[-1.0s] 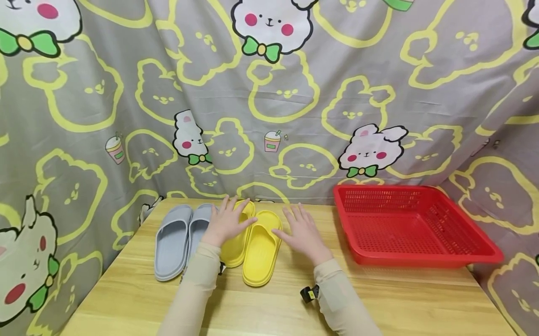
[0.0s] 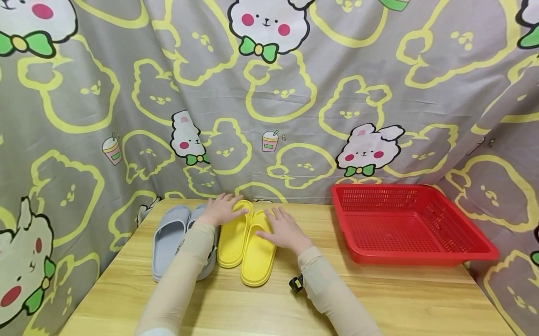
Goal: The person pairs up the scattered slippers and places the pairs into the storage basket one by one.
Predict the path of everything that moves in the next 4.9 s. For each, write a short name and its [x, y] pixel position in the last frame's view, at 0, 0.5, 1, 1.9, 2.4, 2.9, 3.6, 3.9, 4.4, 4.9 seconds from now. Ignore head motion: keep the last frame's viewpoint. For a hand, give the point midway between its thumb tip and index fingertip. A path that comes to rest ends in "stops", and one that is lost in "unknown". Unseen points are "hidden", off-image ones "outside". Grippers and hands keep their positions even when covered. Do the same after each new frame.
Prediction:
yellow slipper: [234, 235] [234, 235] [234, 235] [237, 236] [236, 236] [237, 233] [238, 226] [238, 223] [236, 219] [233, 216]
yellow slipper: [259, 247] [259, 247] [259, 247] [260, 249] [261, 249] [264, 250] [269, 247] [271, 247] [275, 242] [276, 240]
left hand: [244, 203] [246, 205] [248, 208] [247, 212] [247, 211] [244, 207] [237, 201] [233, 199] [225, 197] [218, 197]
right hand: [260, 222] [256, 225] [256, 226] [259, 222] [260, 221] [265, 220] [276, 218] [278, 219] stops

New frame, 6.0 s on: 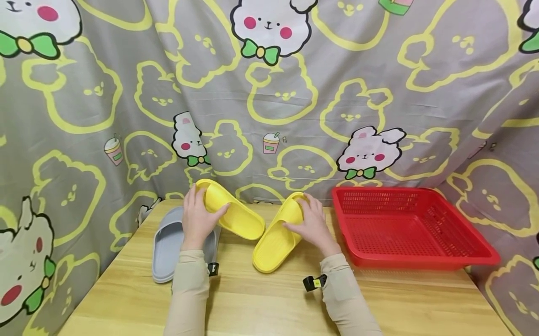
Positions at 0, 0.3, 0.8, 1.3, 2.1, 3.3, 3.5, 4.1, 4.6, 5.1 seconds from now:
yellow slipper: [232, 212] [227, 209] [228, 208] [235, 207] [245, 206] [255, 209] stops
yellow slipper: [280, 233] [283, 228] [288, 220] [295, 215] [299, 210] [303, 206] stops
left hand: [216, 199] [210, 198] [207, 198] [213, 197] [222, 198] [233, 202] [234, 203] [236, 203] [236, 201] [231, 196]
right hand: [289, 214] [294, 210] [300, 206] [308, 201] [314, 197] [315, 196] [315, 196] [312, 198] stops

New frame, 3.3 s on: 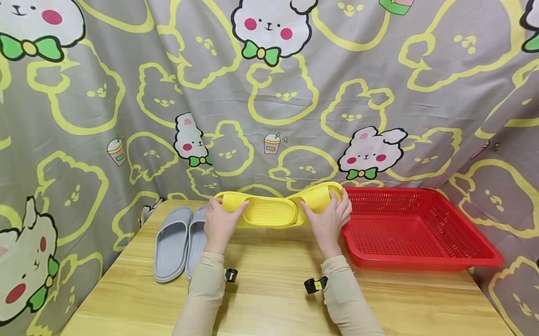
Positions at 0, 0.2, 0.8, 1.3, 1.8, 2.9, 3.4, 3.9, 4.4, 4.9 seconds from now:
yellow slipper: [256, 209] [258, 210] [258, 211] [259, 210] [258, 207] [259, 207] [259, 204] [266, 206] stops
left hand: [234, 202] [235, 203] [237, 203] [236, 202] [232, 196] [234, 196] [243, 203] [251, 207] stops

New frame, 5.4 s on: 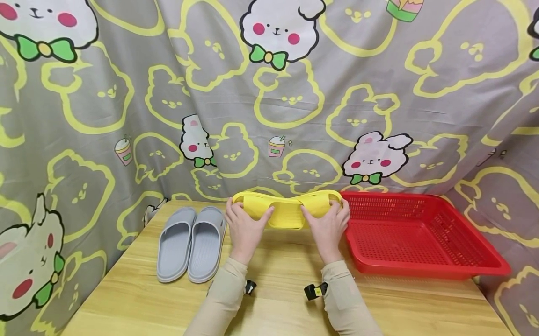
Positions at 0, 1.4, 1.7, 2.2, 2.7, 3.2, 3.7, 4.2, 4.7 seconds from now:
yellow slipper: [274, 211] [281, 212] [281, 211] [280, 213] [281, 213] [282, 214] [283, 214] stops
left hand: [258, 209] [265, 213] [260, 216] [257, 215] [258, 216] [259, 216] [261, 216] [263, 218] [265, 218]

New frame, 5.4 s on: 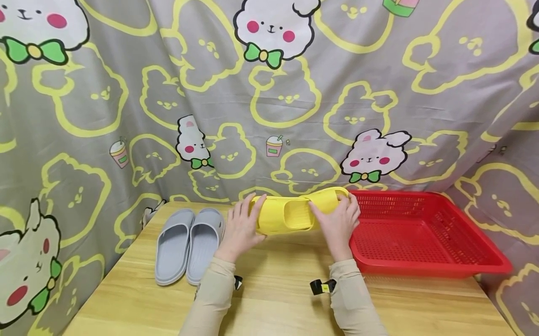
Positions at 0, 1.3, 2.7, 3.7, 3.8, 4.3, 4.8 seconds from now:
yellow slipper: [288, 214] [268, 213] [269, 221] [272, 220] [271, 219] [269, 217] [268, 213]
yellow slipper: [307, 210] [285, 213] [285, 224] [287, 223] [285, 222] stops
left hand: [265, 218] [241, 216] [243, 222] [247, 223] [247, 222] [244, 217] [243, 214]
right hand: [324, 201] [298, 210] [305, 226] [302, 225] stops

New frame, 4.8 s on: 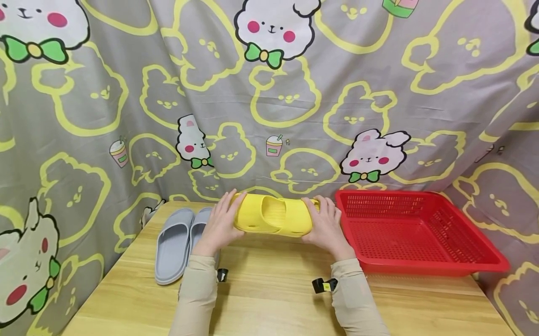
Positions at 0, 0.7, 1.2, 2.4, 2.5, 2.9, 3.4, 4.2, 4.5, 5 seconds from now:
yellow slipper: [269, 213] [271, 210] [272, 208] [307, 201] [311, 201] [324, 198] [340, 195] [368, 193] [376, 195] [384, 197]
yellow slipper: [285, 217] [288, 214] [290, 213] [326, 206] [330, 206] [344, 203] [361, 200] [391, 199] [400, 201] [409, 201]
left hand: [244, 214] [241, 211] [241, 209] [257, 208] [261, 209] [275, 213] [295, 215] [320, 217] [330, 222] [342, 225]
right hand: [303, 220] [307, 217] [309, 216] [349, 209] [354, 209] [369, 207] [386, 203] [418, 203] [427, 204] [435, 204]

